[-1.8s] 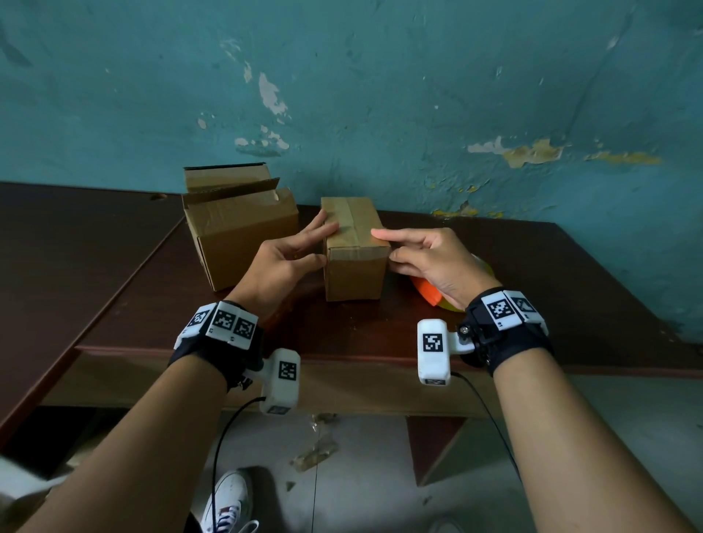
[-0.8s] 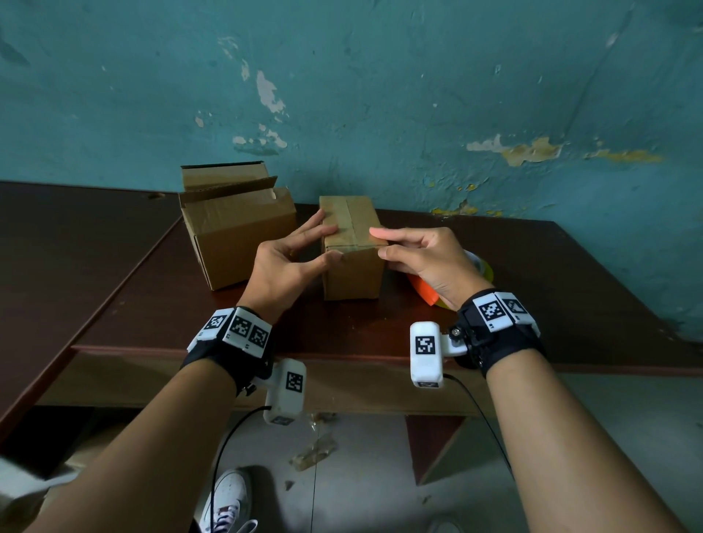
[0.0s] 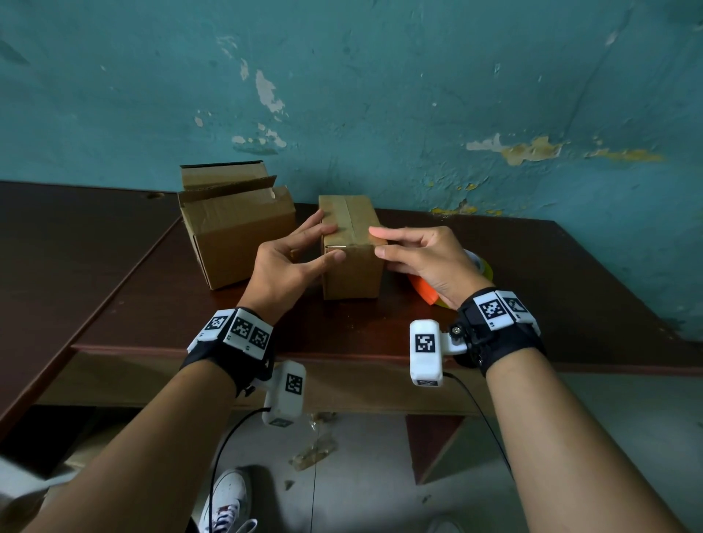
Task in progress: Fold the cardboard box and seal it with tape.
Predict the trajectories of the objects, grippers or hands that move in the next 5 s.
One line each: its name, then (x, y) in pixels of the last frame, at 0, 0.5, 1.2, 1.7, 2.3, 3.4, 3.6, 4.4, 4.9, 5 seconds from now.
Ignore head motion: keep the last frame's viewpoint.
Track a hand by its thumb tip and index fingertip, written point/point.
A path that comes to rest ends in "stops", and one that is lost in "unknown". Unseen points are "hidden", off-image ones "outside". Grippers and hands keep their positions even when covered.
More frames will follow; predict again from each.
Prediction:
small brown cardboard box: (351, 247) (351, 247) (351, 249) (351, 248) (351, 248) (351, 249) (352, 248) (346, 262) stops
left hand: (339, 257)/(332, 228) (340, 266)/(333, 228) (348, 235)/(336, 227) (347, 250)/(333, 224) (345, 254)/(332, 223) (336, 241)/(334, 223) (336, 241)/(332, 222) (302, 209)/(286, 203) (297, 214)/(288, 222) (290, 212)/(288, 228)
right hand: (379, 254)/(374, 229) (380, 266)/(374, 230) (376, 239)/(373, 230) (375, 253)/(373, 230) (377, 256)/(374, 230) (380, 250)/(374, 228) (383, 244)/(375, 229) (408, 254)/(382, 238) (392, 219)/(395, 220) (386, 227)/(399, 227)

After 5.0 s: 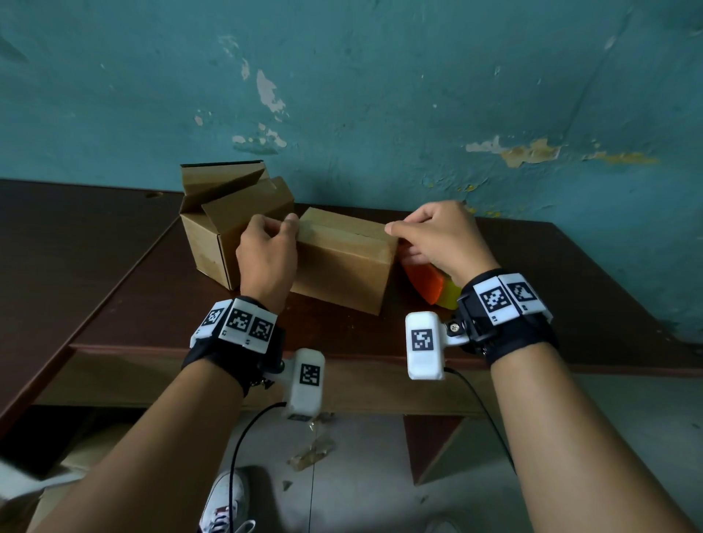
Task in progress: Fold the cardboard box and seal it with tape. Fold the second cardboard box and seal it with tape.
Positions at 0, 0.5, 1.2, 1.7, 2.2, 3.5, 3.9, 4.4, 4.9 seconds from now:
small brown cardboard box: (343, 259) (345, 257) (348, 256) (354, 235) (392, 173) (406, 189) stops
left hand: (290, 212)/(289, 228) (295, 210)/(293, 231) (294, 216)/(296, 237) (295, 190)/(301, 214) (343, 148)/(355, 165) (384, 190)/(374, 167) (393, 165)/(367, 132) (333, 131)/(301, 92) (248, 163)/(216, 155)
right hand: (387, 227)/(400, 228) (391, 227)/(393, 229) (391, 230)/(399, 233) (398, 208)/(398, 221) (436, 167)/(431, 180) (421, 194)/(435, 188) (418, 168)/(436, 149) (344, 142)/(364, 119) (270, 168)/(283, 150)

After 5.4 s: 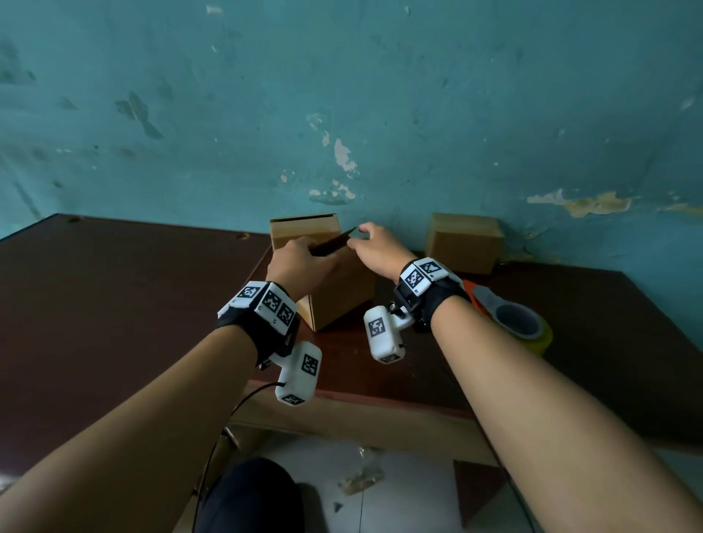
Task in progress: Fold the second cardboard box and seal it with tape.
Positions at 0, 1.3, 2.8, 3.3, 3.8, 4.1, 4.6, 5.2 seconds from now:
brown cardboard box with flaps: (335, 281) (416, 331) stops
orange tape dispenser with tape roll: (512, 319) (512, 319) (485, 255) (436, 269) (429, 269) (430, 271) (420, 275) (424, 274)
left hand: (341, 248)/(322, 247) (413, 294)/(410, 285) (409, 288)/(406, 285) (407, 290)/(405, 291) (401, 290)/(403, 288) (373, 287)/(399, 284) (361, 270)/(378, 275) (355, 251)/(364, 277)
right hand: (351, 237)/(360, 226) (438, 298)/(448, 286) (487, 213)/(501, 251) (416, 230)/(427, 251) (400, 231)/(419, 252) (400, 238)/(422, 254) (388, 235)/(428, 252) (393, 236)/(435, 254)

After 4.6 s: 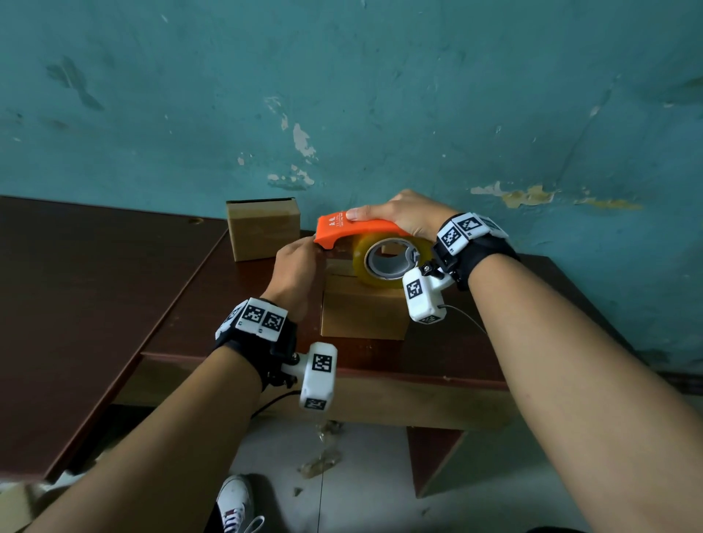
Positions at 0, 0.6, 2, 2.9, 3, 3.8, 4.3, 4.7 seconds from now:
orange tape dispenser with tape roll: (377, 247) (382, 246) (357, 250) (355, 251) (353, 250) stops
left hand: (321, 247)/(338, 251) (315, 228)/(323, 253) (317, 261)/(317, 296) (323, 262)/(329, 287) (321, 265)/(327, 288) (319, 273)/(318, 284) (330, 306)/(340, 264) (362, 286)/(340, 255)
right hand: (347, 211)/(384, 227) (352, 212)/(390, 229) (322, 224)/(360, 228) (323, 223)/(351, 231) stops

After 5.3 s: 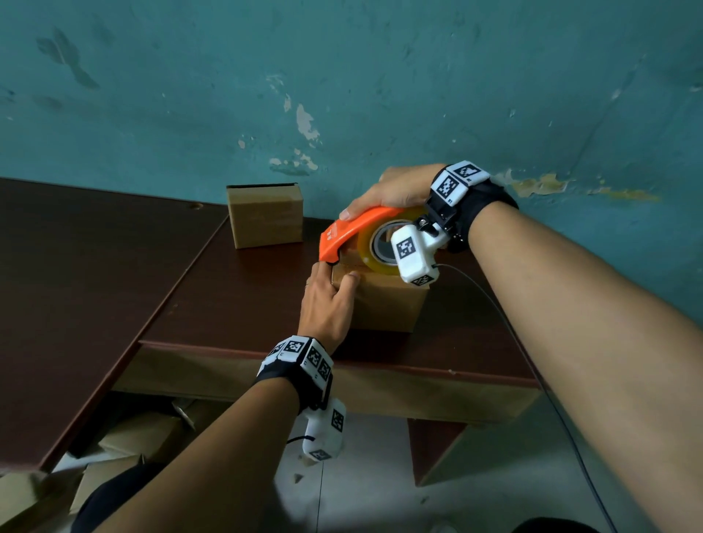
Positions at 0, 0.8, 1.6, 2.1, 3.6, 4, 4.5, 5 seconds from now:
orange tape dispenser with tape roll: (377, 238) (387, 241) (395, 242) (395, 242) (395, 240) (411, 238) (421, 240) (441, 247)
left hand: (353, 269)/(348, 255) (352, 268)/(342, 243) (353, 267)/(333, 234) (316, 256)/(341, 264) (340, 260)/(340, 268) (342, 239)/(341, 256) (337, 242)/(334, 249) (339, 240)/(335, 254)
right hand: (339, 214)/(372, 220) (352, 219)/(388, 224) (358, 218)/(394, 223) (359, 218)/(395, 221) (363, 217)/(395, 222) (377, 214)/(411, 222) (390, 214)/(421, 224) (412, 220)/(446, 228)

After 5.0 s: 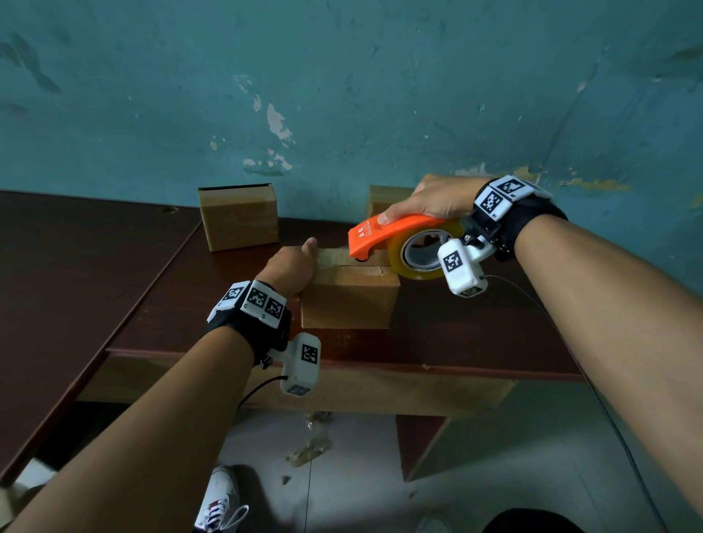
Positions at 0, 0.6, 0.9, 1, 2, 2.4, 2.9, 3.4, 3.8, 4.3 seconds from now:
orange tape dispenser with tape roll: (410, 243) (428, 250) (438, 254) (441, 255) (478, 266) (478, 270) (471, 277) (452, 280) (450, 289) (454, 300)
right hand: (380, 216)/(414, 224) (400, 222)/(430, 236) (410, 226)/(440, 240) (414, 226)/(444, 241) (453, 237)/(481, 253) (456, 242)/(482, 261) (446, 252)/(474, 268) (421, 258)/(452, 271) (421, 260)/(451, 277) (424, 269)/(457, 285)

